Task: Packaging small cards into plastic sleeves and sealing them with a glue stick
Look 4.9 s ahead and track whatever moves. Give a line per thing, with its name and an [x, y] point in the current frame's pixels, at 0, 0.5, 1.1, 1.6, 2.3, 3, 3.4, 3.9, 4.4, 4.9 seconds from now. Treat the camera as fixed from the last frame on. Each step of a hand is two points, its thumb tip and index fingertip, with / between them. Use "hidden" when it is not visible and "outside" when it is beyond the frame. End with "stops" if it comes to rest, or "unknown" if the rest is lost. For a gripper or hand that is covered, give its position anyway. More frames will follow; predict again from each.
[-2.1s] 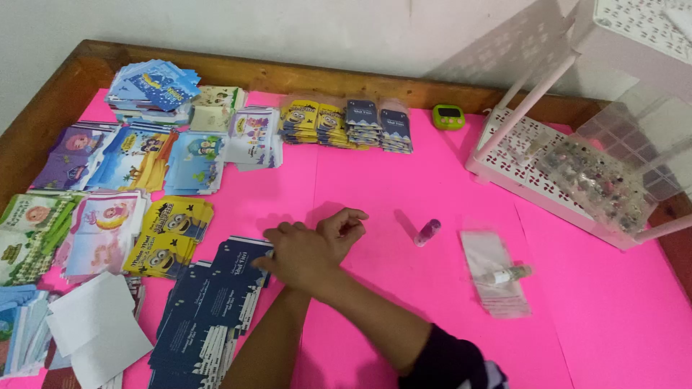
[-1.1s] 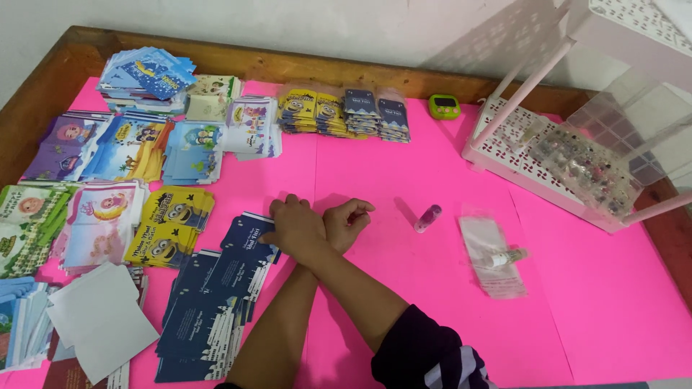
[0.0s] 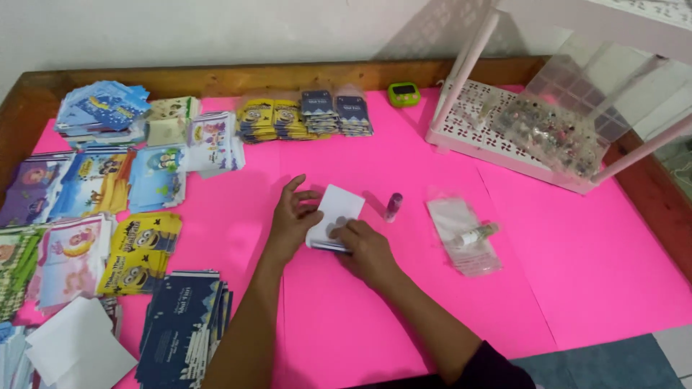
purple glue stick: [393, 206] [393, 206] [393, 206] [393, 206] [389, 200] [389, 217] [378, 218] [369, 218] [371, 224] [371, 233]
left hand: [321, 217]/[302, 177] [335, 235]/[341, 217] [339, 240]/[343, 220] [340, 240]/[344, 220] [350, 247]/[353, 225] [354, 247]/[353, 221] stops
right hand: [339, 255]/[333, 235] [471, 227]/[473, 212] [474, 233]/[455, 215] [398, 218]/[430, 184] [391, 210]/[391, 193] [386, 222]/[402, 203] [375, 227]/[388, 207] [370, 227]/[375, 205] [368, 232]/[372, 211] [369, 241]/[373, 222]

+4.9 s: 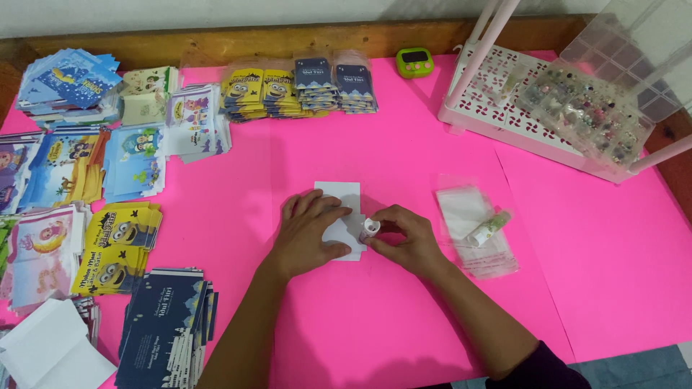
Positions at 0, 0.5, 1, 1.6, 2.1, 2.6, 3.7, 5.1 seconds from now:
purple glue stick: [368, 230] [368, 240] [338, 245] [324, 249] [337, 246] [352, 249] [394, 192] [397, 194]
left hand: [348, 247]/[348, 213] [329, 230]/[340, 199] [333, 231]/[327, 180] [329, 230]/[330, 184] [331, 230]/[331, 185] [331, 229]/[331, 186] [349, 270]/[350, 206] [338, 238]/[346, 213]
right hand: [365, 240]/[371, 219] [368, 251]/[374, 229] [338, 255]/[348, 232] [327, 258]/[326, 237] [342, 256]/[341, 235] [356, 258]/[352, 240] [407, 197]/[397, 192] [401, 229]/[406, 224]

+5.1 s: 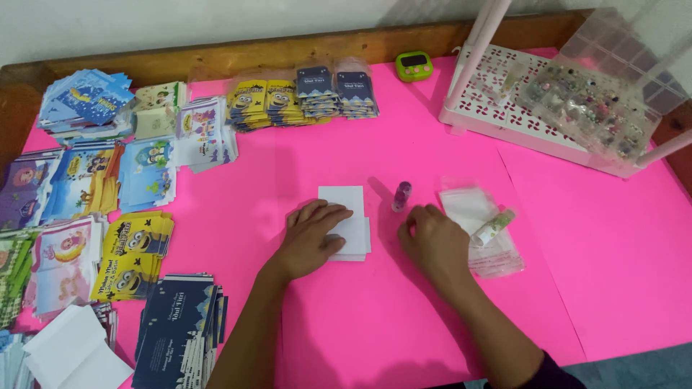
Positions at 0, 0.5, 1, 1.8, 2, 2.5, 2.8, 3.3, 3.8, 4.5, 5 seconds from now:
left hand: [343, 241]/[350, 216] [332, 235]/[350, 219] [332, 237]/[354, 227] [333, 236]/[354, 230] [333, 237]/[353, 227] [349, 261]/[352, 220] [345, 248]/[350, 219] [351, 247]/[351, 215] [338, 253]/[332, 198] [322, 212]/[314, 185] [323, 206]/[319, 185]
right hand: [406, 231]/[411, 225] [378, 247]/[370, 240] [376, 242]/[365, 234] [367, 229]/[363, 226] [365, 235]/[363, 226] [364, 248]/[363, 226] stops

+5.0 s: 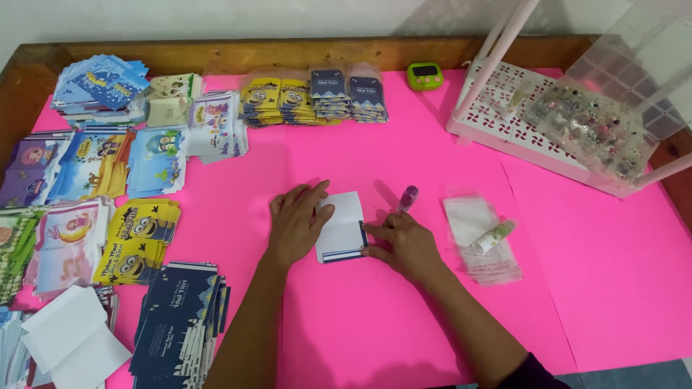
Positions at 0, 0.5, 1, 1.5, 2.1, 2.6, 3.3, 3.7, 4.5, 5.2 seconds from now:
navy Idul Fitri card envelope: [341, 227] [341, 226] [345, 238] [345, 238] [344, 238] [343, 239] [343, 239] [343, 238] [348, 245] [354, 222]
left hand: [331, 205]/[327, 184] [325, 209]/[293, 164] [348, 231]/[351, 203] [339, 231]/[351, 210] [342, 226]/[350, 200] [339, 225]/[355, 208] [319, 224]/[330, 209] [336, 227]/[335, 217] [341, 231]/[345, 222] [331, 224]/[334, 196]
right hand: [366, 250]/[366, 229] [365, 251]/[365, 229] [366, 251]/[370, 229] [370, 247]/[371, 240] [371, 243]/[364, 226] [372, 243]/[362, 225] [371, 244]/[363, 225] [367, 242]/[365, 217] [368, 245]/[366, 230] [384, 232]/[377, 233]

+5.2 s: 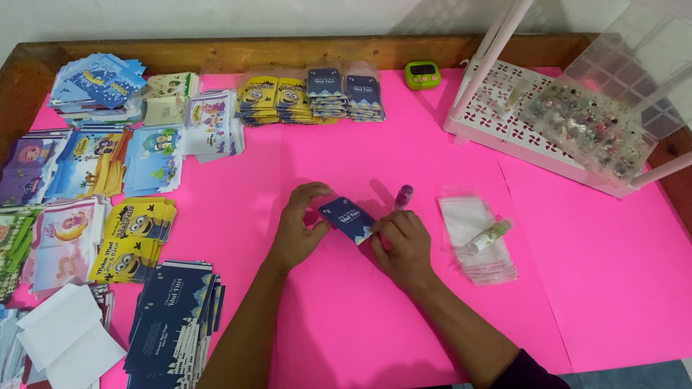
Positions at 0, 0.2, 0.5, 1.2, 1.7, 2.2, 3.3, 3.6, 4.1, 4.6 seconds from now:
navy Idul Fitri card envelope: [349, 220] [352, 216] [340, 208] [341, 205] [343, 205] [341, 205] [342, 210] [344, 212] [340, 204] [343, 213]
single clear plastic sleeve: hidden hidden hidden [467, 229] [466, 225] [482, 199] [368, 254] [366, 251] [356, 232] [366, 202]
left hand: [326, 222]/[329, 194] [319, 206]/[318, 177] [328, 217]/[312, 172] [327, 222]/[316, 175] [327, 221]/[317, 175] [326, 221]/[317, 175] [336, 208]/[336, 225] [343, 223]/[342, 219] [334, 217]/[342, 210] [345, 222]/[340, 222]
right hand: [379, 230]/[372, 231] [380, 230]/[371, 234] [379, 240]/[367, 234] [457, 222]/[465, 205] [461, 194]/[460, 190] [502, 180]/[517, 179] [379, 256]/[366, 241] [375, 254]/[364, 241] [368, 252]/[353, 239] [345, 259]/[347, 214]

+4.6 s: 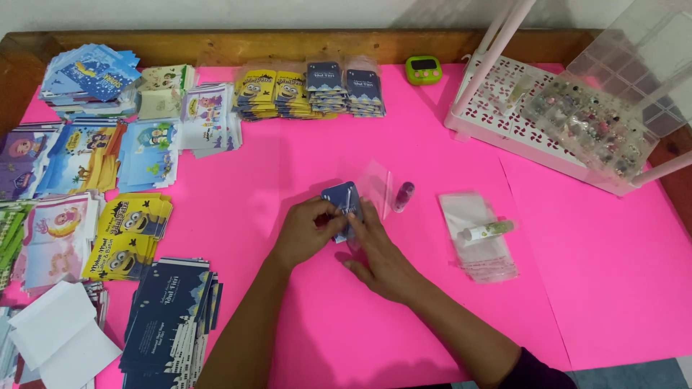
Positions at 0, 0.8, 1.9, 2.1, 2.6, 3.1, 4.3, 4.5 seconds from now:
navy Idul Fitri card envelope: [343, 211] [349, 226] [350, 224] [348, 214] [349, 211] [356, 213] [342, 201] [340, 200]
single clear plastic sleeve: [365, 200] [347, 229] [360, 241] [362, 245] [351, 239] [351, 248] [361, 250] [362, 257]
left hand: [344, 220]/[339, 220] [342, 242]/[339, 237] [348, 244]/[343, 236] [345, 226]/[345, 225] [348, 224]/[349, 219] [358, 227]/[354, 221] [331, 204]/[324, 175] [330, 202]/[323, 173]
right hand: [344, 257]/[347, 212] [357, 243]/[347, 227] [354, 245]/[358, 226] [357, 243]/[361, 225] [392, 214]/[354, 227] [356, 247]/[347, 227] [360, 235]/[351, 229] [359, 240]/[359, 234]

